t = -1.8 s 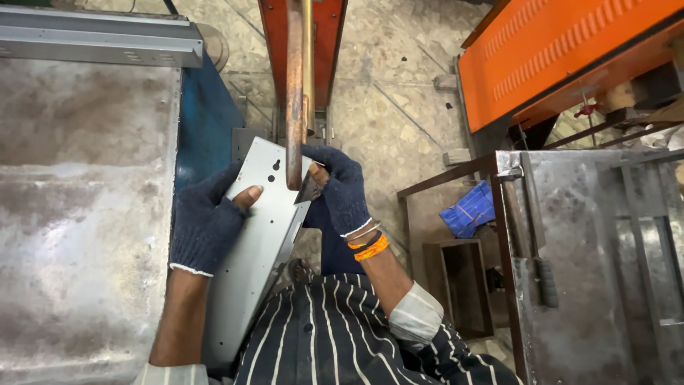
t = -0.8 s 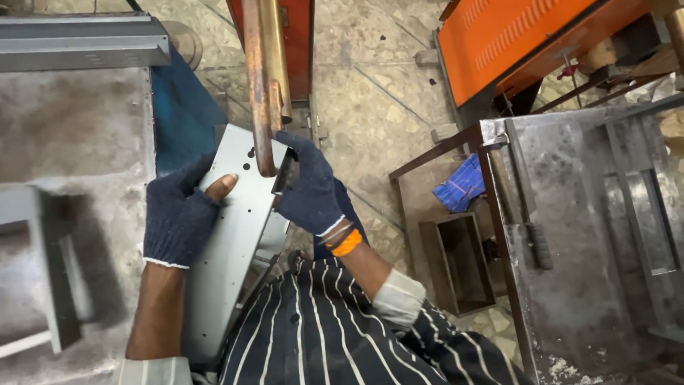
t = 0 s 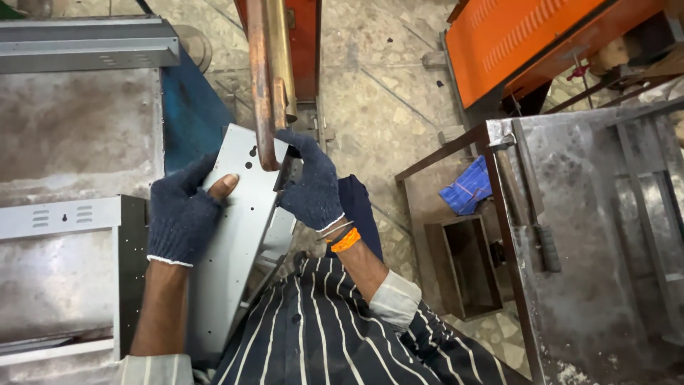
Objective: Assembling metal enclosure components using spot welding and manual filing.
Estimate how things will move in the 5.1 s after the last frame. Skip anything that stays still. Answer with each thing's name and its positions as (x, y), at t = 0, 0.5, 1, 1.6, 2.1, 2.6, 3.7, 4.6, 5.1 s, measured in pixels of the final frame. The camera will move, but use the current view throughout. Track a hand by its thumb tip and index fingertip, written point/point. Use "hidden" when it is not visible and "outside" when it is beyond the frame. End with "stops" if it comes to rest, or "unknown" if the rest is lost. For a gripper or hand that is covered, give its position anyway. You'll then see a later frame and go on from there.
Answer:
grey metal enclosure frame: (237, 242) (240, 242) (242, 227) (244, 203) (239, 204) (238, 201) (235, 202) (308, 303) (335, 289)
small flat metal strip: hidden hidden hidden hidden hidden hidden hidden (364, 206) (409, 234)
left hand: (235, 179)/(216, 157) (237, 180)/(214, 159) (240, 162)/(221, 142) (236, 141)/(229, 118) (238, 129)/(226, 119) (230, 125)/(220, 124) (233, 141)/(222, 157) (353, 224)/(333, 196) (409, 243)/(396, 249)
right hand: (264, 186)/(279, 137) (265, 185)/(282, 136) (275, 167)/(292, 121) (286, 168)/(308, 114) (290, 170)/(300, 116) (297, 176)/(297, 128) (305, 213)/(299, 157) (395, 211)/(390, 201) (433, 237)/(426, 229)

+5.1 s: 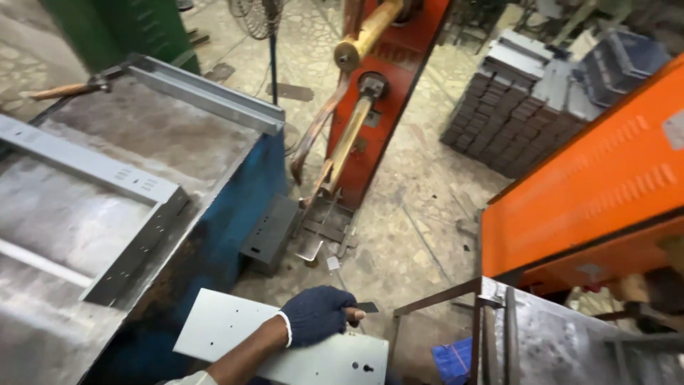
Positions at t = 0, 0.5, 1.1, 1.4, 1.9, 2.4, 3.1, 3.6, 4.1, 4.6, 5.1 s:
grey metal enclosure frame: (280, 344) (344, 318) outside outside outside outside outside (630, 368) stops
grey metal enclosure frame: (69, 209) (69, 209) (69, 209) (69, 209) (69, 209) (69, 209) (69, 209) (69, 209) (69, 209) (69, 209) (86, 184)
small flat metal strip: (364, 308) (406, 279) (444, 296) (451, 277) (458, 283) (466, 325) (490, 356) (457, 343) hidden hidden hidden
left hand: (360, 313)/(348, 317) (400, 286)/(394, 293) (443, 292)/(442, 270) (458, 266)/(448, 255) (460, 273)/(456, 266) (479, 312)/(466, 309) (507, 341)/(492, 347) (457, 332)/(457, 349) (282, 246)/(272, 262) (133, 181)/(138, 197) (173, 214)/(162, 225)

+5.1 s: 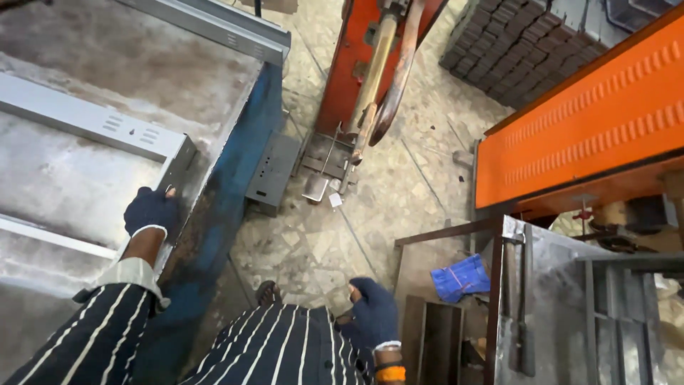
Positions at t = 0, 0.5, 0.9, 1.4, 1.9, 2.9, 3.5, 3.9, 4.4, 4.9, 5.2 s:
grey metal enclosure frame: (69, 176) (100, 193) (220, 257) (399, 323) (427, 322) (368, 229) (374, 223) (373, 217) (375, 216) (375, 217) (372, 221)
small flat metal strip: hidden (221, 204) (353, 247) (439, 313) (405, 323) (341, 231) (340, 146) (343, 135) (357, 133) hidden hidden
left hand: (173, 191)/(161, 203) (223, 214)/(215, 212) (353, 263)/(349, 257) (446, 298)/(434, 316) (393, 310)/(406, 331) (345, 226)/(343, 244) (341, 149)/(343, 139) (345, 137)/(347, 127) (355, 135)/(363, 124) (364, 128)/(373, 125) (364, 133)/(372, 132)
right hand: (350, 289)/(352, 285) (351, 293)/(352, 289) (359, 262)/(357, 249) (438, 270)/(414, 253) (421, 282)/(395, 261) (352, 218)/(392, 163) (362, 212)/(395, 161) (361, 210)/(394, 159) (359, 207)/(391, 156) (359, 209)/(390, 156) (359, 205)/(389, 150)

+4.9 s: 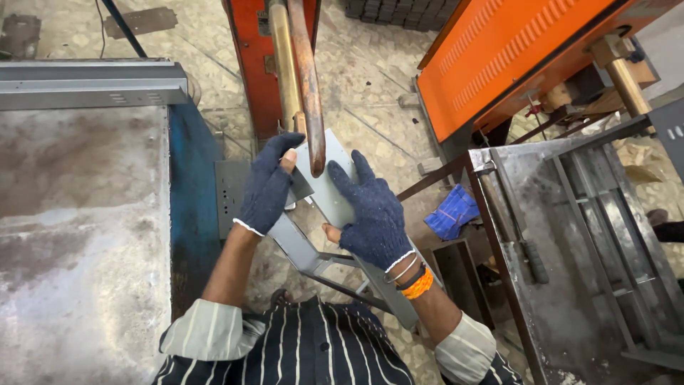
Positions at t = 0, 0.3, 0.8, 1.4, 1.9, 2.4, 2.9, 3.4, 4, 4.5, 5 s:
grey metal enclosure frame: (347, 235) (346, 240) (352, 241) (360, 244) (371, 257) (369, 246) (373, 252) (369, 257) (366, 258) (365, 257) (371, 254)
left hand: (292, 150)/(300, 139) (294, 153)/(302, 146) (313, 206)/(289, 150) (317, 182)/(286, 154) (323, 187)/(290, 163) (315, 191)/(292, 164) (311, 192)/(296, 165) (316, 196)/(299, 165) (317, 198)/(298, 166) (320, 197)/(298, 166) (313, 197)/(299, 168)
right hand: (327, 230)/(332, 166) (326, 227)/(328, 159) (327, 228)/(326, 161) (327, 231)/(324, 163) (338, 243)/(331, 174) (337, 242)/(332, 176) stops

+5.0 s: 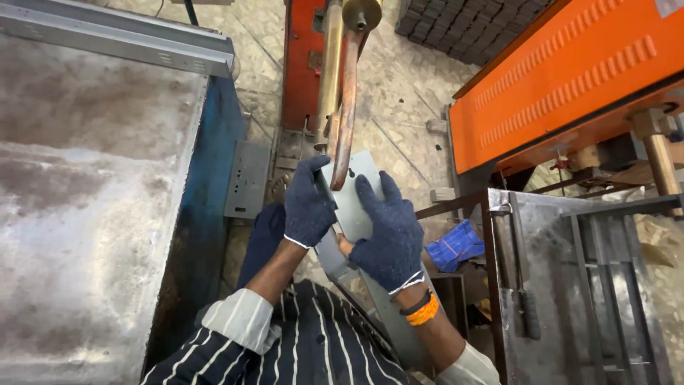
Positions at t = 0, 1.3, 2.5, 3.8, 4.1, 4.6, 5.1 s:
grey metal enclosure frame: (374, 262) (401, 232) (340, 259) (379, 292) (375, 302) (388, 300) (410, 295)
small flat metal strip: hidden hidden hidden (302, 217) (300, 211) (307, 208) (344, 216)
left hand: (329, 194)/(323, 162) (353, 210)/(315, 170) (332, 212)/(329, 162) (298, 221)/(312, 198) (294, 222)/(294, 213) (290, 210)/(288, 224) (329, 220)/(324, 221)
right hand: (342, 237)/(361, 178) (364, 232)/(358, 175) (329, 240)/(371, 182) (338, 280)/(359, 221) (344, 288)/(367, 229) (411, 351)/(476, 270) (493, 346)/(533, 266)

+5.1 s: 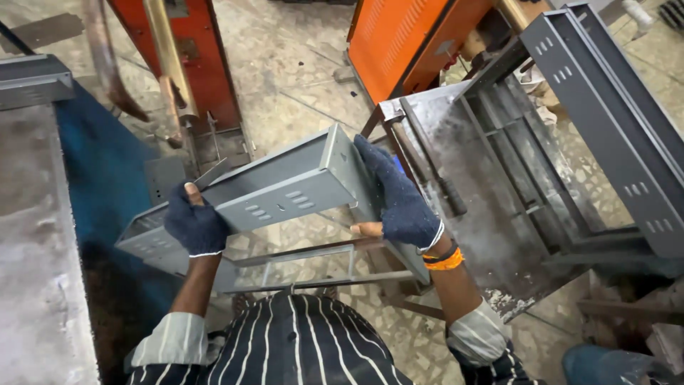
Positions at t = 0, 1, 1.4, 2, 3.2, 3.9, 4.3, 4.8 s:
grey metal enclosure frame: (283, 219) (241, 246) (235, 245) (250, 244) (170, 292) (143, 245) (124, 213) (119, 212)
small flat metal strip: (211, 175) (225, 195) (268, 199) (29, 176) (150, 198) (103, 168) (83, 125) (71, 126)
left hand: (190, 183)/(194, 188) (219, 215)/(217, 196) (253, 217)/(249, 204) outside/(20, 191) (123, 210)/(147, 232) (78, 182)/(106, 194) (53, 136)/(84, 155) (42, 137)/(78, 154)
right hand: (352, 230)/(360, 143) (286, 246)/(307, 228) (257, 249)/(257, 230) (278, 243)/(282, 228) (247, 213)/(240, 200) (173, 222)/(186, 148) (158, 180)/(170, 111) (168, 169)/(169, 111)

